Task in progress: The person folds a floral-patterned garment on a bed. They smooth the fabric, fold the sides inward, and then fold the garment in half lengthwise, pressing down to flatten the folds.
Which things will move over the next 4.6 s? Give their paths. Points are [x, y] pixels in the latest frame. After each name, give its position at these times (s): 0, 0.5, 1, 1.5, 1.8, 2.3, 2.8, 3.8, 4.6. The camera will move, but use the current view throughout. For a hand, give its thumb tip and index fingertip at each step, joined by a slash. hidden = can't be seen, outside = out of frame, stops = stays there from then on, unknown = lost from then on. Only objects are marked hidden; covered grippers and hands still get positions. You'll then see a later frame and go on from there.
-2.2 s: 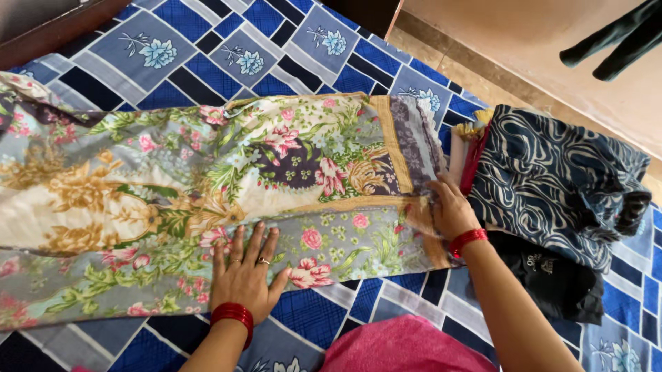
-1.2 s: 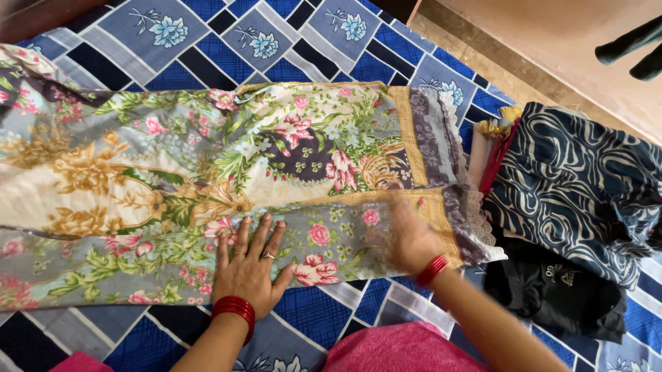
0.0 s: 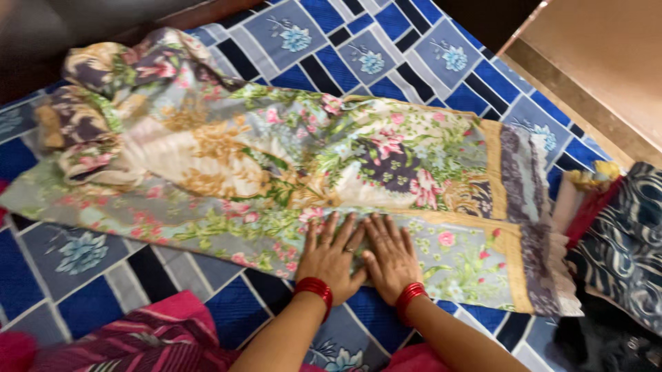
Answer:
floral-patterned tunic: [290, 181] [290, 181] [290, 181] [290, 181] [287, 164] [291, 168] [295, 168] [306, 172] [306, 170]
crumpled magenta cloth: [10, 346] [10, 346] outside outside outside stops
left hand: [366, 268]/[363, 223] [220, 253]/[226, 210] [48, 185]/[4, 176] outside [63, 175]/[54, 174] [29, 185]/[27, 189] [234, 226]/[242, 186] [73, 178]/[66, 167] [89, 200]/[72, 185]
right hand: [366, 254]/[369, 219] [367, 250]/[374, 216] [371, 248]/[378, 212] [372, 246]/[379, 209] [372, 245]/[377, 210] [374, 243]/[381, 208] [224, 252]/[236, 209] [343, 278]/[331, 247] [257, 244]/[236, 222]

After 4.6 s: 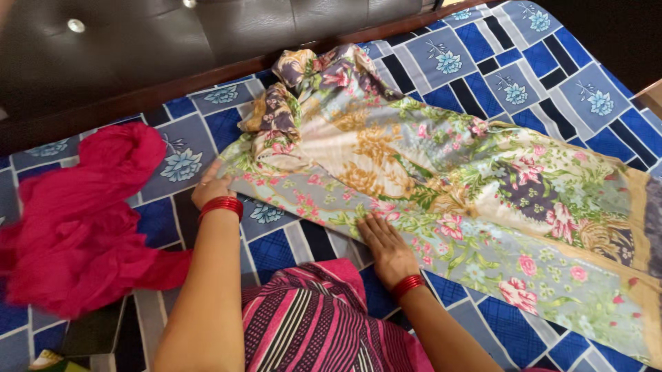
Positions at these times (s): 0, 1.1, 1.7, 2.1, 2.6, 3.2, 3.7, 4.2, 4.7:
floral-patterned tunic: [429, 186] [416, 200] [422, 198] [419, 203] [432, 207] [432, 202] [436, 198] [436, 198] [430, 196]
left hand: [231, 177]/[221, 163] [425, 291]/[450, 271] [449, 288]/[467, 271] [456, 306]/[477, 290] [432, 280]/[446, 258] [311, 186]/[320, 185] [319, 172]/[324, 173] [321, 178]/[325, 175] [215, 183]/[204, 181]
right hand: [376, 244]/[362, 220] [599, 339]/[589, 308] [647, 357]/[646, 332] outside/[657, 359] [432, 275]/[446, 245] [484, 239]/[483, 230] [484, 240]/[492, 244] [418, 253]/[436, 219] [420, 254]/[434, 223]

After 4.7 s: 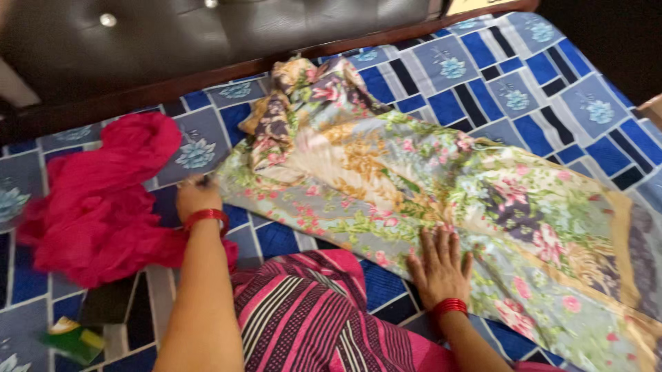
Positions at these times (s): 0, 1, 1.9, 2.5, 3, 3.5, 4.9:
floral-patterned tunic: [424, 202] [409, 184] [413, 189] [413, 197] [413, 197] [405, 189] [413, 187]
left hand: [215, 180]/[205, 177] [223, 155]/[215, 153] [229, 175]/[220, 167] [311, 204]/[317, 178] [454, 281]/[456, 245] [457, 280]/[457, 239] [511, 299]/[507, 266]
right hand: [411, 258]/[427, 228] [307, 224]/[302, 197] [318, 173]/[331, 154] [335, 252]/[347, 214] [453, 278]/[468, 252] [587, 313]/[595, 297] [504, 305]/[503, 266]

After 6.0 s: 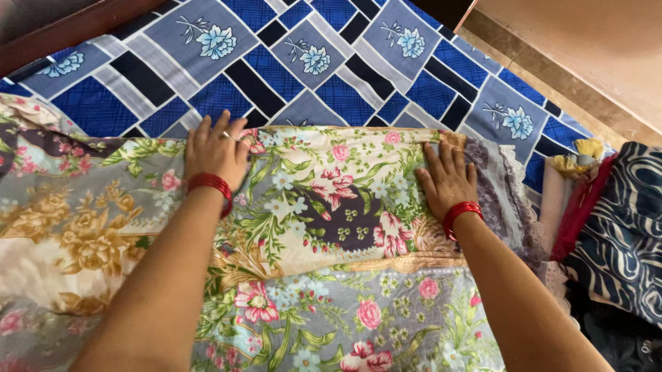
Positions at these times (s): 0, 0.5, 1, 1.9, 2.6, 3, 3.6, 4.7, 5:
floral-patterned tunic: [202, 258] [202, 258] [202, 258] outside outside outside [176, 345] [137, 337] [161, 308]
left hand: [245, 140]/[239, 121] [185, 161]/[175, 145] outside outside outside outside/[40, 306] [61, 350]/[66, 335] outside outside
right hand: [421, 171]/[428, 144] [419, 171]/[433, 147] [286, 194]/[300, 184] outside [148, 344]/[152, 323] outside [95, 362]/[92, 332] outside outside

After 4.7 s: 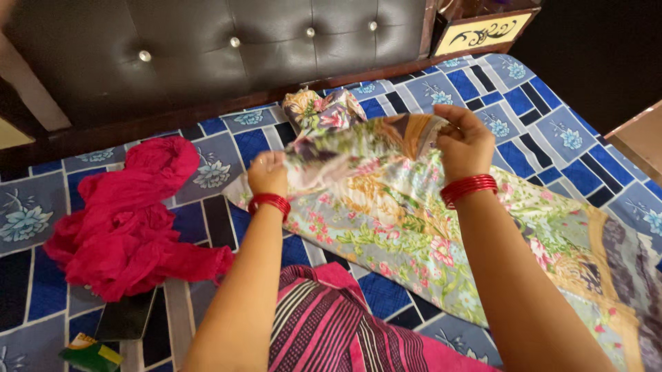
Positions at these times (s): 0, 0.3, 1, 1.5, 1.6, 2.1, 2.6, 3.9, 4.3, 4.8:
left hand: [278, 165]/[282, 158] [276, 200]/[279, 193] [246, 186]/[242, 185] [233, 190]/[242, 189] [231, 192]/[241, 190] [251, 195]/[248, 182] [297, 188]/[295, 177] [365, 235]/[366, 204] [336, 205]/[321, 171] [392, 237]/[392, 205]
right hand: [438, 136]/[438, 106] [423, 117]/[420, 108] [434, 112]/[437, 112] [448, 179]/[449, 157] [449, 227]/[450, 205] [411, 253]/[426, 241] [413, 251]/[433, 242] [367, 233]/[384, 211] [368, 239]/[393, 217] [386, 236]/[402, 213]

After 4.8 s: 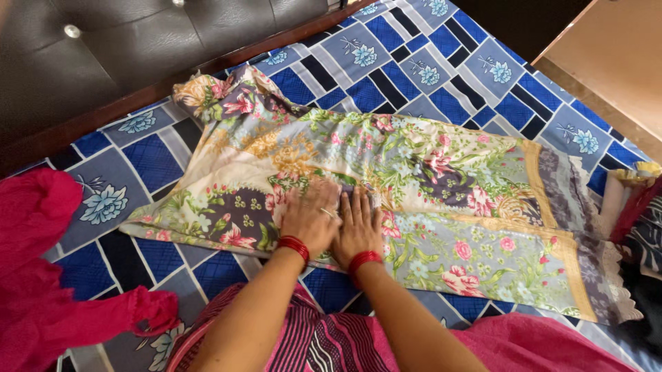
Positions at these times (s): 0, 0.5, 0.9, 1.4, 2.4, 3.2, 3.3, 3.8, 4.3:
floral-patterned tunic: [360, 188] [360, 188] [360, 188] [360, 188] [360, 188] [347, 189] [346, 192] [354, 194] [366, 222]
left hand: [341, 219]/[335, 184] [362, 243]/[344, 206] [391, 261]/[387, 220] [404, 272]/[396, 229] [393, 165]/[374, 134] [355, 130]/[362, 122] [355, 130]/[362, 124] [339, 139]/[342, 132] [365, 203]/[379, 192]
right hand: [335, 219]/[347, 190] [365, 254]/[377, 222] [398, 256]/[421, 226] [407, 257]/[421, 230] [427, 171]/[440, 150] [456, 144]/[459, 124] [456, 146]/[461, 130] [496, 158]/[495, 154] [571, 246]/[561, 238]

